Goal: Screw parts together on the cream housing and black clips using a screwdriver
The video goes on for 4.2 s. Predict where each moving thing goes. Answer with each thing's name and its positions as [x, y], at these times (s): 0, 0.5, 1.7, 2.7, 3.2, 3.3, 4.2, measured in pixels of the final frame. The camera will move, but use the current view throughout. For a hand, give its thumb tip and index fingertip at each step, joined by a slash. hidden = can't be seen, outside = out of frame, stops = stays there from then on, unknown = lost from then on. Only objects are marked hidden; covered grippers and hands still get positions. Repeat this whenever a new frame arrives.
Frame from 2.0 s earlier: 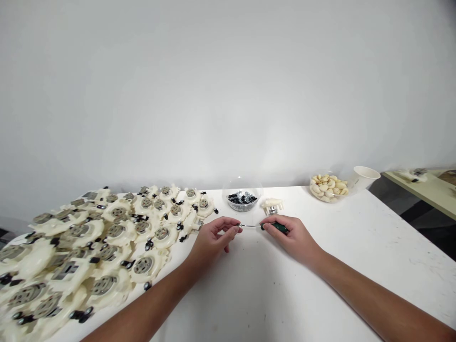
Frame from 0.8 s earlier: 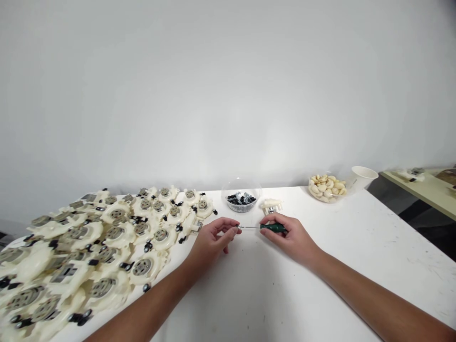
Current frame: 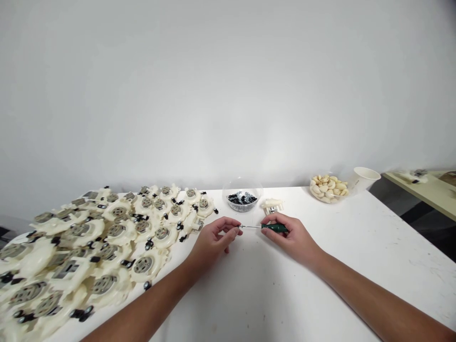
green-handled screwdriver: [266, 226] [266, 227] [263, 232] [258, 239] [258, 245] [258, 241] [272, 218]
small black clip with screw: [239, 226] [239, 227] [237, 231] hidden hidden hidden [262, 226]
left hand: [238, 229]/[239, 227] [241, 230]/[239, 228] [237, 228]/[238, 233] [250, 240]/[251, 246] [254, 248]/[256, 248] [253, 245]/[256, 247] [262, 227]/[260, 230]
right hand: [263, 229]/[262, 226] [263, 230]/[262, 228] [260, 235]/[259, 232] [258, 245]/[255, 245] [259, 247]/[254, 248] [257, 246]/[254, 247] [266, 225]/[267, 231]

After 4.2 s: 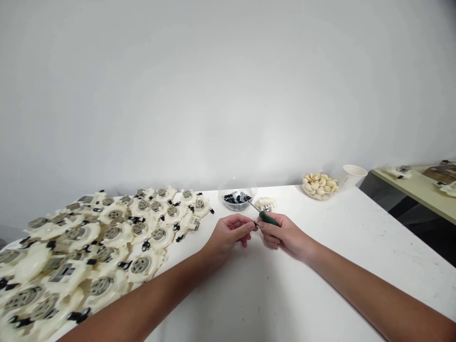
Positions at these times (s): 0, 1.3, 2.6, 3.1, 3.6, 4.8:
green-handled screwdriver: [264, 217] [261, 218] [273, 201] [259, 222] [235, 258] [280, 220]
left hand: [254, 225]/[254, 228] [254, 229]/[255, 228] [252, 223]/[251, 224] [254, 224]/[251, 222] [252, 225]/[251, 218] [246, 226]/[251, 222]
right hand: [258, 224]/[260, 229] [257, 226]/[263, 235] [265, 212]/[274, 220] unknown

